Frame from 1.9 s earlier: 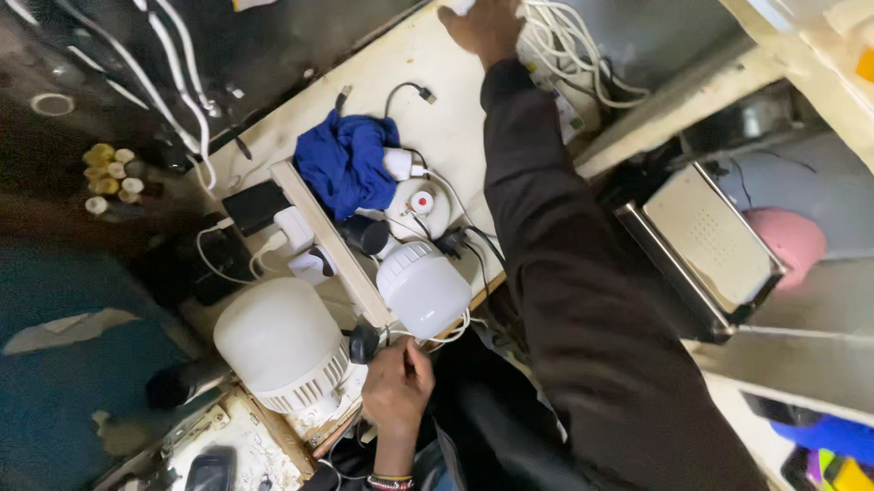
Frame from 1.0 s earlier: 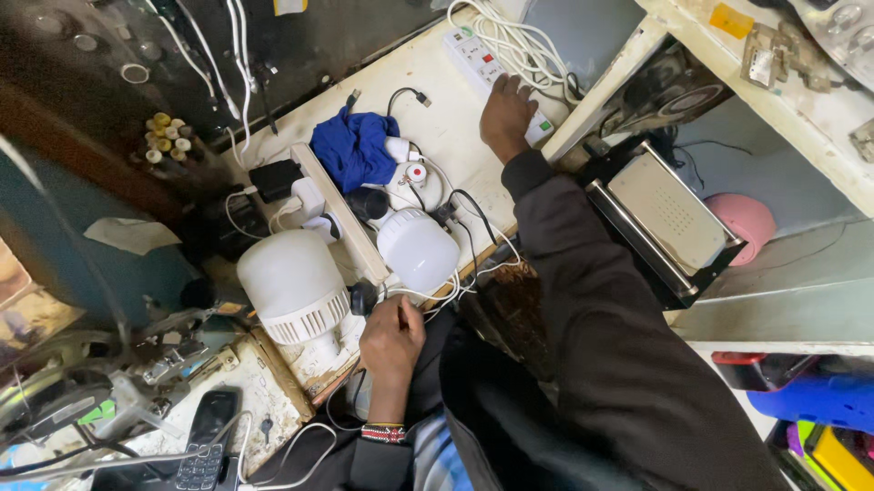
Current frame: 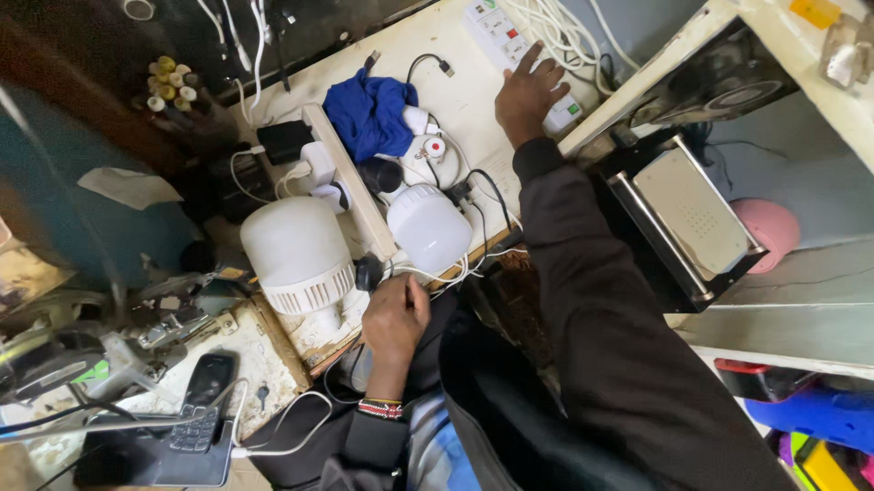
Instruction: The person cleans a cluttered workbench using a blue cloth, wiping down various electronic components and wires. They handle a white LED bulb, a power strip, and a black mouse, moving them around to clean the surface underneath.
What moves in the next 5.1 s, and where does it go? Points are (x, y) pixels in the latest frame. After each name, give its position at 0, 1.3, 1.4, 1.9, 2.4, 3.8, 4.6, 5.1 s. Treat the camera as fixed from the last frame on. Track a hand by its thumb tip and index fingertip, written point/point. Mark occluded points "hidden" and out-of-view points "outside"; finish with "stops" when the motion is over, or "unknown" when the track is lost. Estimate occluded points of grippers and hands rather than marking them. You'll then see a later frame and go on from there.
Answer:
blue cloth: (370, 115) (370, 115) (370, 115) (347, 119) (506, 94) (493, 161) (486, 151) (554, 207)
left hand: (412, 287)/(413, 299) (409, 280)/(408, 281) (409, 281)/(407, 281) (412, 283)/(411, 290) (410, 282)/(410, 293) (412, 283)/(412, 285) stops

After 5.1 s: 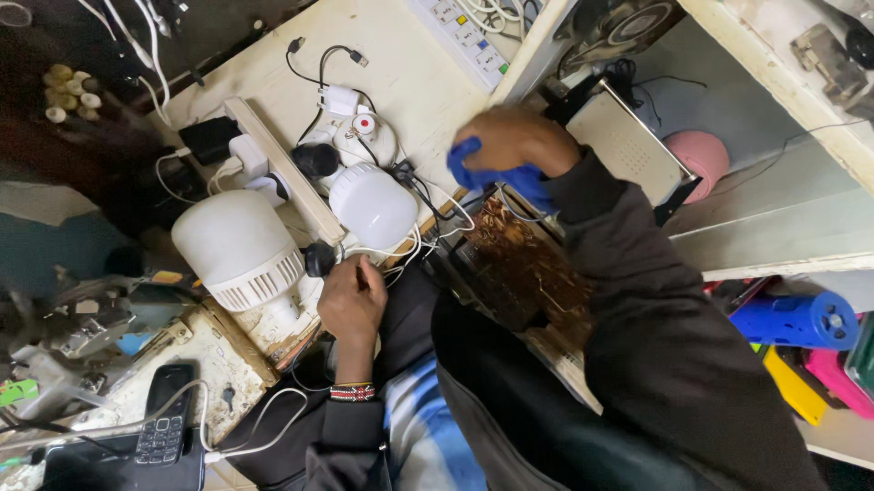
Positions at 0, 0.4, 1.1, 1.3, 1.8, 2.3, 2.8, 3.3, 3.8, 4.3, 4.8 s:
white power strip with colored switches: (462, 33) (462, 33) (462, 33) (462, 33) (462, 33) (454, 15) (430, 15) (441, 21) outside stops
blue cloth: (498, 170) (503, 205) (415, 47) (400, 28) (391, 40) (397, 88) stops
coiled white power cord: (498, 14) (498, 14) (498, 14) (498, 14) (498, 14) (498, 14) (498, 14) (498, 14) outside outside outside
right hand: (469, 171)/(458, 155) (462, 202)/(468, 186) (372, 38)/(391, 8) (355, 15)/outside (352, 45)/(348, 22) (410, 14)/outside (403, 25)/outside (409, 13)/outside outside outside outside

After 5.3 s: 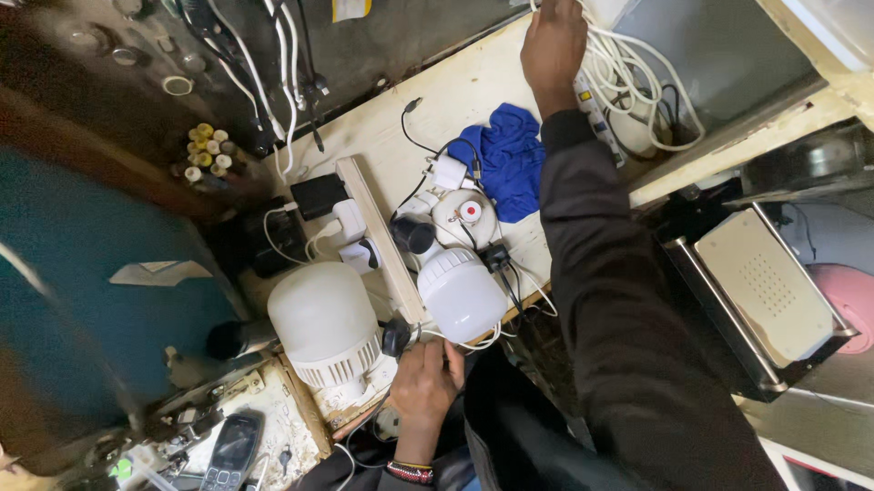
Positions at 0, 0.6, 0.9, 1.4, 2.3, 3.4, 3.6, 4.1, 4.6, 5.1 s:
white power strip with colored switches: (583, 95) (583, 95) (588, 131) (588, 192) (638, 477) stops
blue cloth: (503, 160) (503, 160) (503, 160) (503, 160) (511, 229) (550, 369) stops
coiled white power cord: (621, 71) (626, 83) (672, 258) stops
white charger with white cable: (449, 172) (449, 172) (449, 172) (449, 172) (449, 172) (449, 139) (503, 88) (547, 100) (490, 181) (509, 200)
left hand: (448, 349)/(442, 366) (447, 348)/(441, 364) (446, 349)/(441, 359) (446, 353)/(440, 362) (446, 358)/(442, 356) (446, 368)/(446, 365) stops
right hand: (536, 13)/outside outside/(551, 1) (532, 85)/(575, 55) (498, 116)/(512, 82) (510, 216)/(520, 189) (449, 164)/(454, 148) (494, 102)/(501, 90) (515, 131)/(545, 70) (494, 195)/(513, 160) (501, 283)/(488, 268)

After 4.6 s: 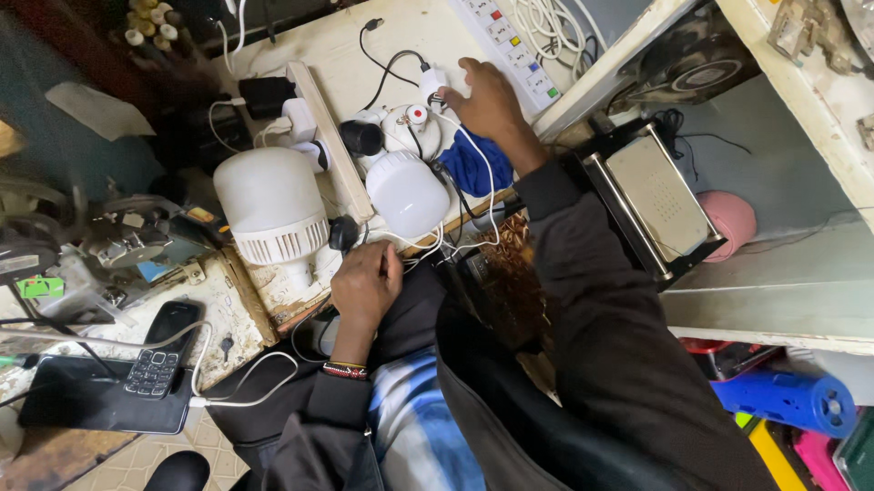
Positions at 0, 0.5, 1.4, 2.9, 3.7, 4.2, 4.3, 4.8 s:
white charger with white cable: (436, 85) (451, 90) (451, 90) (480, 67) (452, 107) (450, 117) stops
black plug with black cord: (438, 168) (444, 165) (518, 50) hidden (486, 64) (480, 66) (481, 73) (490, 51)
right hand: (438, 96)/(457, 69) (443, 176)/(431, 162) (514, 69)/(500, 55) (461, 98)/(487, 64) (438, 113)/(453, 81) (451, 36)/(464, 46) (458, 67)/(483, 62) (483, 49)/(476, 34)

